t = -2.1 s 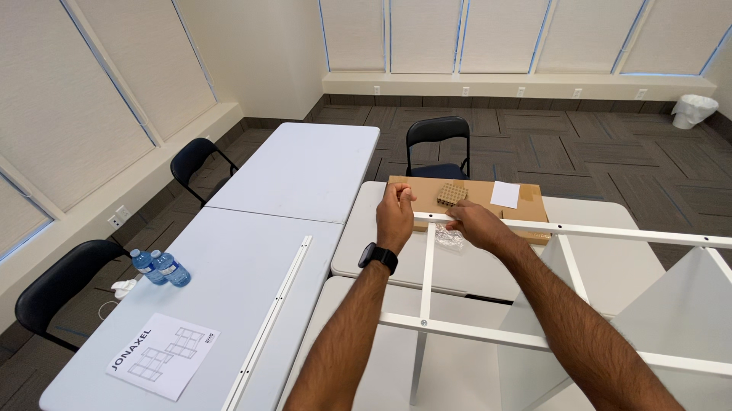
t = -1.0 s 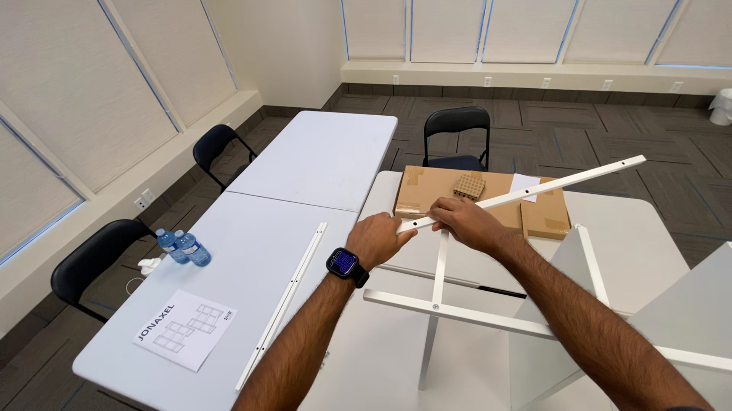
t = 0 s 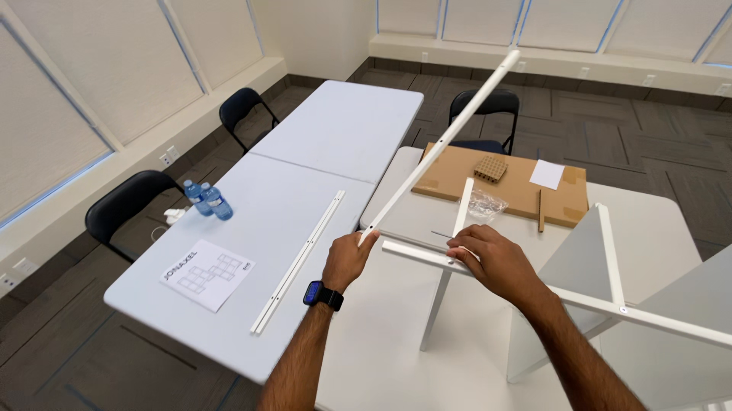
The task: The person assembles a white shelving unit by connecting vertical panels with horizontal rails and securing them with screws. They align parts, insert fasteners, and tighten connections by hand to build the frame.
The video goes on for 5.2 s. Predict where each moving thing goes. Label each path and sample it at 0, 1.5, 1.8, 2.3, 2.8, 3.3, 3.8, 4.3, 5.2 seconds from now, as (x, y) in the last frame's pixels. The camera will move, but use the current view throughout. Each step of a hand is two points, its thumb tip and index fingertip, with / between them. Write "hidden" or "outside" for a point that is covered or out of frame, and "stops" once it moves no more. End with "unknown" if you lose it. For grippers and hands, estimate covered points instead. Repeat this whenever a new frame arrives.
white metal rail with holes: (437, 148) (322, 253) (317, 253) (317, 246) (320, 250) (318, 259) (320, 262) (317, 259) (312, 253)
small metal Allen key: (444, 235) (392, 231) stops
left hand: (375, 233)/(363, 255) (285, 317)/(277, 337) (280, 310)/(276, 328) (284, 302)/(281, 316) (283, 319)/(282, 325) (283, 335)/(272, 342) (286, 344)/(278, 348) (276, 341)/(273, 350) (275, 333)/(269, 343)
right hand: (452, 252)/(453, 251) (396, 242)/(397, 241) (397, 239)/(396, 247) (398, 237)/(394, 248) (398, 239)/(393, 248) (401, 238)/(394, 246) stops

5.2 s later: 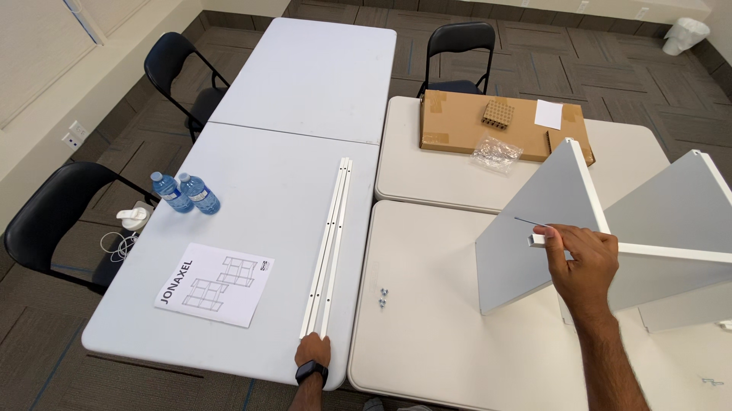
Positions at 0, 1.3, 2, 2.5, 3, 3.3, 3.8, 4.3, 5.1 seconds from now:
small metal Allen key: (530, 221) (531, 223) (531, 224) (532, 223) (535, 223) (563, 218) (650, 227) (675, 231) (692, 237)
left hand: (326, 335)/(321, 346) (327, 336)/(311, 345) (325, 337)/(308, 348) (325, 337)/(308, 347) (323, 335)/(318, 351) (335, 333)/(341, 343) (454, 283)/(461, 277) (612, 217)/(620, 217) (666, 230)/(664, 231)
right hand: (554, 226)/(537, 236) (557, 227)/(539, 237) (558, 228)/(540, 236) (558, 228)/(540, 236) (557, 229)/(541, 237) (570, 237)/(560, 232) (673, 244)/(659, 233) (686, 241)/(667, 230) (699, 241)/(679, 225)

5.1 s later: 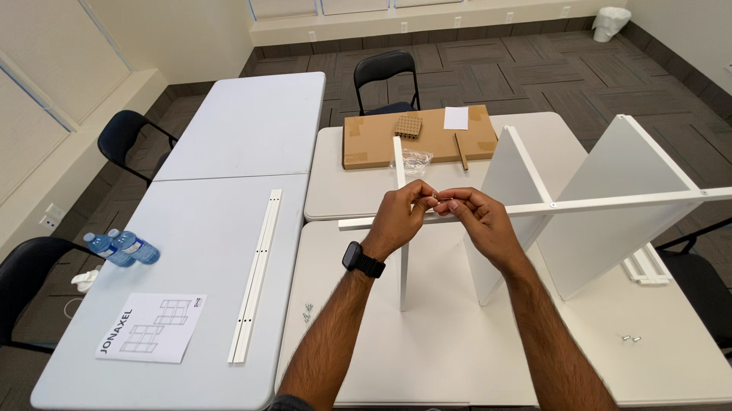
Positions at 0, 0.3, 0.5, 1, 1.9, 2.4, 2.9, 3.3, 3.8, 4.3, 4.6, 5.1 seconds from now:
small metal Allen key: (448, 201) (457, 201) (461, 205) (458, 200) (452, 237) (458, 229) (508, 242) (577, 263) (678, 350) (655, 359) hidden hidden
small silver screw: (435, 199) (431, 193) (428, 189) (430, 190) (443, 213) (449, 220) (490, 236) (572, 257) (663, 330) (650, 347) (634, 352) (629, 349)
left hand: (436, 199)/(436, 200) (431, 192)/(436, 193) (427, 191)/(434, 191) (431, 194)/(433, 188) (446, 211)/(444, 204) (456, 225)/(453, 215) (494, 245)/(491, 212) (577, 256)/(583, 208) (663, 257)/(679, 203) (662, 248)/(692, 198) stops
right hand: (450, 203)/(440, 193) (459, 204)/(452, 192) (458, 212)/(453, 194) (459, 208)/(459, 197) (452, 217)/(448, 211) (458, 217)/(451, 213) (499, 239)/(497, 235) (570, 264)/(571, 259) (662, 340)/(667, 337) (647, 355)/(647, 353) (632, 359)/(632, 357) (626, 355)/(627, 354)

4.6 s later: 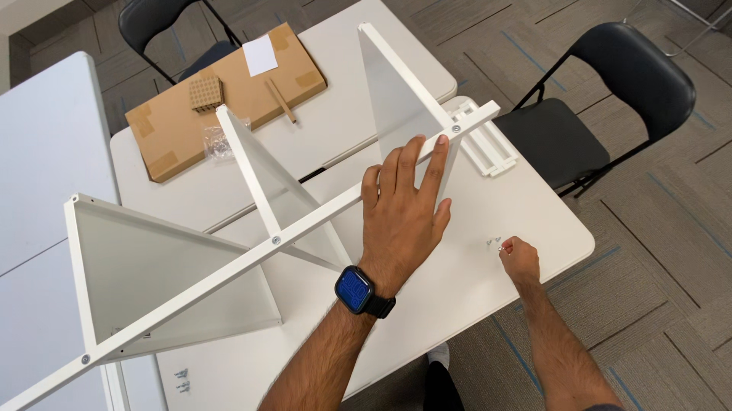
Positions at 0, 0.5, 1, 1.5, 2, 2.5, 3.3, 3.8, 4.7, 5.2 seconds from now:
small metal Allen key: hidden hidden hidden hidden hidden hidden (511, 127) (467, 117) (487, 110) (488, 112)
left hand: (442, 200)/(444, 141) (443, 197)/(448, 138) (443, 197)/(449, 140) (443, 198)/(450, 140) (442, 198)/(449, 139) (440, 201)/(447, 142) (444, 169)/(418, 131) (449, 151)/(417, 165) (458, 146)/(417, 168) (475, 142)/(409, 156)
right hand: (502, 253)/(503, 249) (498, 249)/(499, 246) (495, 248)/(504, 246) (485, 257)/(488, 243) (491, 259)/(494, 247) (490, 261)/(495, 251) (523, 118)/(520, 119) (464, 110)/(466, 109) (463, 113)/(465, 115) (452, 116)/(450, 121)

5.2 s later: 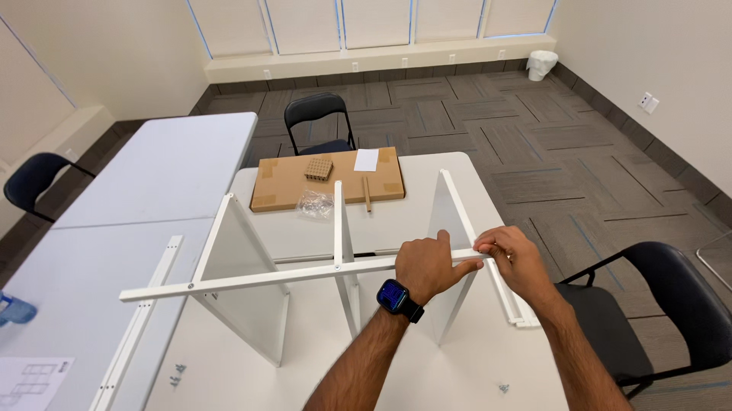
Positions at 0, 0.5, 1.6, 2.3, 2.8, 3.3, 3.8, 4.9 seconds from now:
small metal Allen key: (503, 253) (473, 229) hidden hidden hidden hidden (486, 244) (475, 235)
left hand: (483, 264)/(439, 259) (482, 258)/(463, 227) (467, 261)/(449, 238) (471, 285)/(471, 258) (471, 295)/(477, 233) (473, 298)/(481, 237) stops
right hand: (478, 246)/(476, 249) (483, 235)/(469, 225) (454, 235)/(454, 227) (478, 244)/(470, 217) (475, 237)/(470, 238) (476, 243)/(474, 252) (486, 241)/(481, 237) (478, 210)/(466, 219)

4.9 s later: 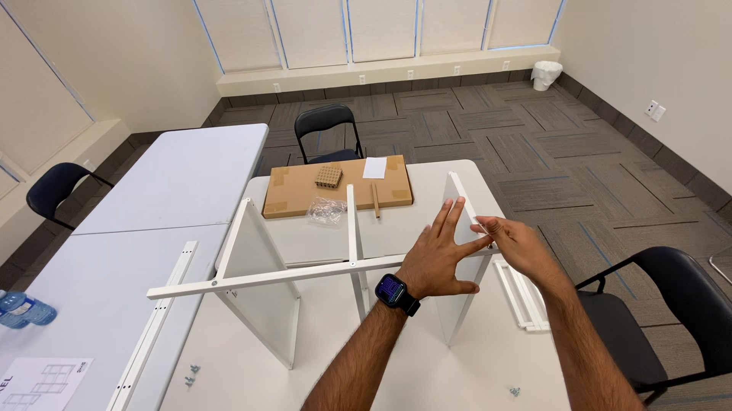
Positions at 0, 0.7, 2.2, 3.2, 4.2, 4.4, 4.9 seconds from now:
small metal Allen key: (483, 233) hidden (467, 238) (467, 234) (468, 234) (475, 236) (492, 240)
left hand: (481, 291)/(492, 238) (482, 290)/(486, 247) (465, 296)/(478, 251) (466, 292)/(484, 247) stops
right hand: (485, 209)/(474, 219) (455, 260)/(468, 253) (465, 234)/(460, 230) (475, 226)/(468, 234) (474, 221)/(472, 238) (479, 233)/(478, 253) (495, 217)/(498, 233)

